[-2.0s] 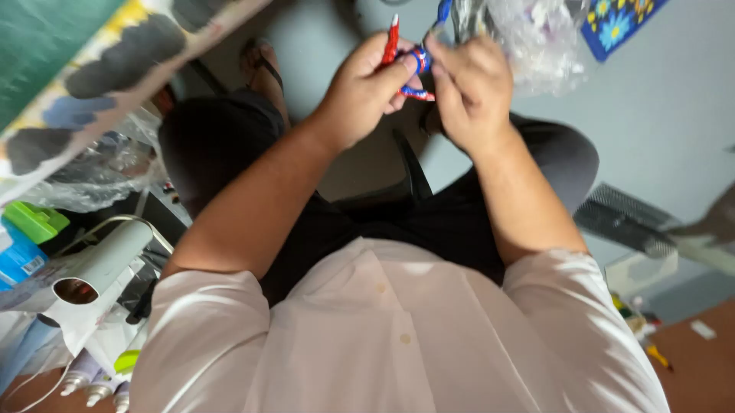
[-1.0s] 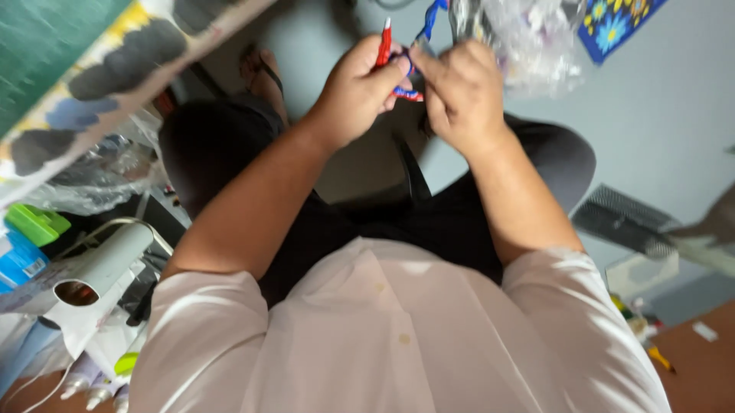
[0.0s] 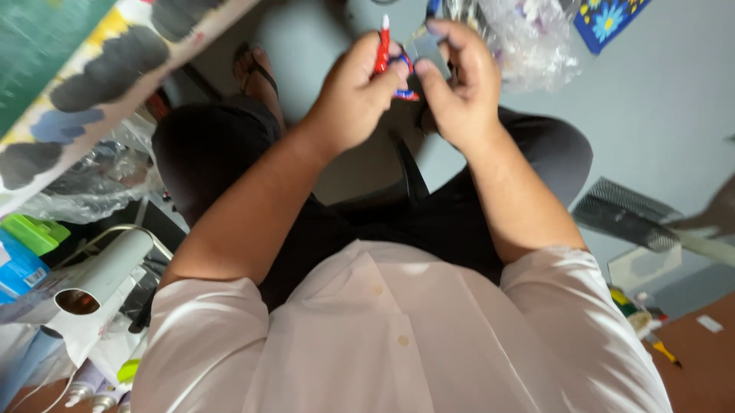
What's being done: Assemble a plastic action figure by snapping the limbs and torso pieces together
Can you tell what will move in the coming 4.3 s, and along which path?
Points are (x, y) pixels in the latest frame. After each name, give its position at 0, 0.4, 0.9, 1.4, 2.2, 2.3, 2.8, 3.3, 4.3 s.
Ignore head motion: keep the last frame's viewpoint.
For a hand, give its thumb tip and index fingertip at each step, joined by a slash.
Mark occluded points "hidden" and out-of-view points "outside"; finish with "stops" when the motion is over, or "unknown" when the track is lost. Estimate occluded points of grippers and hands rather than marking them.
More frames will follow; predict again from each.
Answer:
blue and red action figure: (402, 63) (405, 72) (401, 64) (405, 58) (405, 67) (406, 70) (404, 53) (403, 77) (416, 80)
small blue-gray sanding sponge: (427, 45) (430, 46) (428, 45) (433, 43) (440, 40) (427, 43) (458, 31) (444, 26) (458, 22)
left hand: (403, 68)/(398, 58) (408, 75)/(401, 75) (401, 71)/(400, 60) (397, 64)/(401, 53) (394, 58)/(397, 65) (396, 60)/(397, 68) (397, 60)/(397, 30) (402, 109)/(418, 57) (410, 91)/(413, 79)
right hand: (423, 61)/(435, 26) (424, 59)/(437, 26) (425, 60)/(438, 25) (433, 57)/(445, 25) (440, 56)/(453, 21) (426, 56)/(433, 26) (458, 41)/(454, 28) (447, 51)/(447, 23) (458, 45)/(464, 18)

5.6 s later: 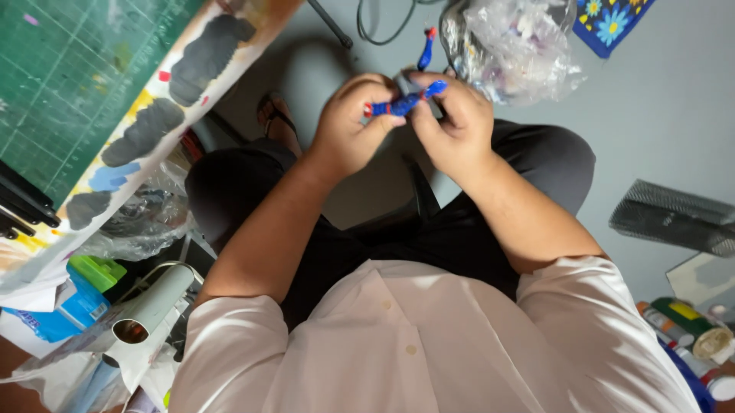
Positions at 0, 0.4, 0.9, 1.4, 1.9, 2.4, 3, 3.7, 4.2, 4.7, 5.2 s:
blue and red action figure: (397, 107) (402, 105) (402, 99) (406, 103) (389, 100) (396, 121) (394, 117) (394, 105) (390, 102) (392, 101) (387, 90)
small blue-gray sanding sponge: (407, 84) (412, 74) (409, 74) (412, 68) (460, 88) (414, 139) (410, 139) (401, 125) (396, 129) (402, 120) (395, 113)
left hand: (401, 114)/(394, 108) (401, 116)/(396, 99) (401, 111)/(394, 95) (407, 116)/(398, 99) (388, 113)/(384, 103) (394, 131)/(376, 121) (391, 117)/(383, 113) (391, 109)/(382, 106) (386, 104)/(378, 102) (386, 105)/(380, 104) (383, 92)/(371, 92)
right hand: (418, 96)/(413, 81) (421, 87)/(422, 59) (425, 87)/(420, 60) (419, 77)/(419, 58) (468, 88)/(462, 79) (426, 131)/(411, 126) (406, 138)/(410, 138) (405, 122)/(416, 126) (400, 134)/(414, 139) (420, 123)/(414, 124) (419, 121)/(414, 128)

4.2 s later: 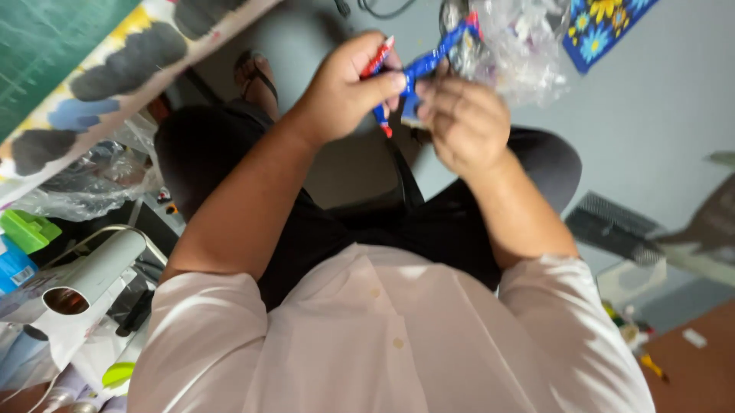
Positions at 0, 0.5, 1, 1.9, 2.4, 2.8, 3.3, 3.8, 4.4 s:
blue and red action figure: (408, 78) (410, 78) (405, 64) (451, 13) outside (478, 7) outside (470, 6) (468, 16)
small blue-gray sanding sponge: (413, 108) (420, 99) (414, 91) (478, 34) (497, 10) (497, 27) (479, 36) (492, 24) (522, 27)
left hand: (404, 80)/(395, 76) (403, 81)/(396, 79) (401, 67)/(388, 64) (448, 14)/(436, 10) outside (475, 8)/outside outside (468, 6)/(451, 5) (466, 14)/(450, 15)
right hand: (418, 113)/(428, 121) (440, 105)/(430, 106) (441, 103)/(429, 111) (485, 33)/(477, 20) (511, 47)/(495, 23) (516, 53)/(497, 33) (510, 80)/(480, 54) (506, 53)/(488, 32) (552, 33)/(534, 30)

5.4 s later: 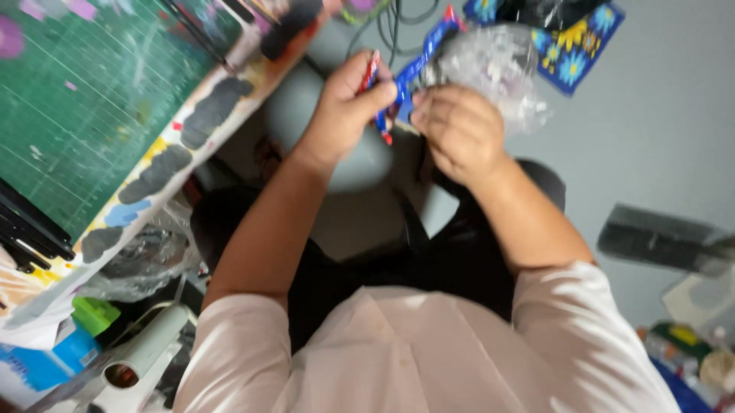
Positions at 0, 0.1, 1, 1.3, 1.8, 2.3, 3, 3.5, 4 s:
blue and red action figure: (399, 87) (401, 88) (392, 87) (391, 92) (382, 100) (414, 136) (404, 115) (395, 100) (398, 108)
small blue-gray sanding sponge: (407, 111) (422, 95) (401, 114) (423, 75) (463, 95) (458, 83) (437, 74) (432, 72) (441, 75)
left hand: (397, 87)/(385, 88) (396, 88)/(384, 85) (390, 86)/(380, 86) (386, 89)/(374, 90) (376, 87)/(376, 95) (413, 128)/(422, 130) (414, 119)/(417, 115) (387, 104)/(378, 62) (401, 111)/(401, 101)
right hand: (420, 127)/(417, 123) (436, 119)/(422, 103) (413, 124)/(412, 122) (449, 92)/(429, 85) (469, 96)/(468, 92) (464, 83)/(467, 77) (439, 69)/(443, 69) (433, 70)/(433, 71) (442, 69)/(447, 69)

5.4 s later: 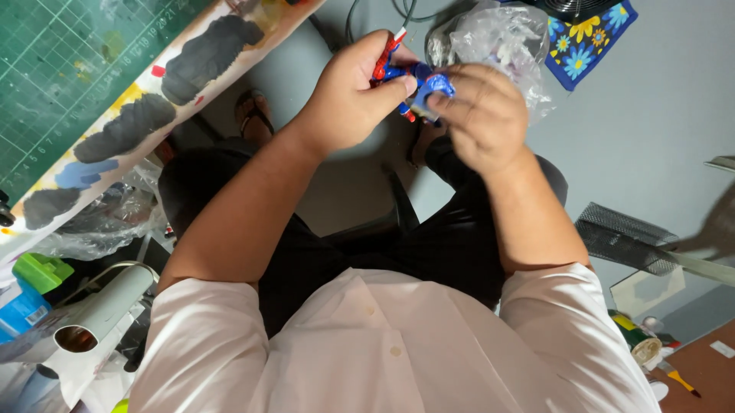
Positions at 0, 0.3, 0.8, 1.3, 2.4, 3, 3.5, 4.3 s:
blue and red action figure: (416, 77) (413, 74) (415, 77) (414, 75) (409, 72) (415, 73) (410, 77) (400, 73)
small blue-gray sanding sponge: (426, 103) (422, 97) (414, 107) (423, 99) (410, 104) (417, 95) (417, 96) (423, 92)
left hand: (410, 82)/(415, 68) (407, 79)/(410, 65) (408, 81)/(411, 67) (407, 79)/(411, 67) (399, 77)/(392, 75) (402, 75)/(399, 77) (403, 78)/(403, 69) (404, 82)/(405, 73)
right hand: (453, 123)/(431, 103) (450, 121)/(428, 99) (430, 117)/(420, 112) (449, 110)/(429, 101) (411, 118)/(405, 114) (433, 103)/(422, 100) (438, 108)/(423, 105) (431, 110)/(423, 102)

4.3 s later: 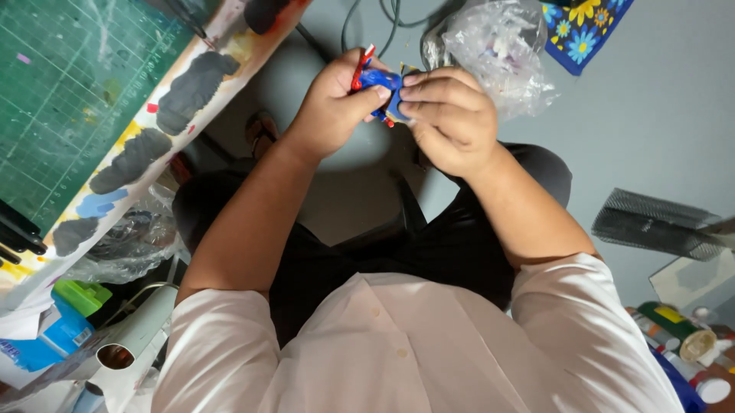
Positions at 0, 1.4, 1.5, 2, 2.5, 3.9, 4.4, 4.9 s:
blue and red action figure: (381, 81) (377, 91) (384, 87) (383, 84) (388, 94) (391, 93) (398, 103) (401, 105)
small blue-gray sanding sponge: (400, 98) (393, 109) (411, 77) (407, 87) (429, 75) (451, 73) (423, 86) (427, 78)
left hand: (386, 90)/(386, 81) (388, 93)/(386, 90) (384, 94)/(386, 81) (386, 94)/(384, 75) (381, 82)/(382, 87) (393, 79)/(373, 94) (393, 104)/(397, 90) (396, 109)/(396, 99)
right hand: (410, 114)/(401, 107) (405, 125)/(398, 116) (423, 87)/(417, 88) (418, 96)/(412, 94) (447, 88)/(437, 80) (466, 65)/(460, 60) (417, 85)/(421, 74) (421, 78)/(426, 69)

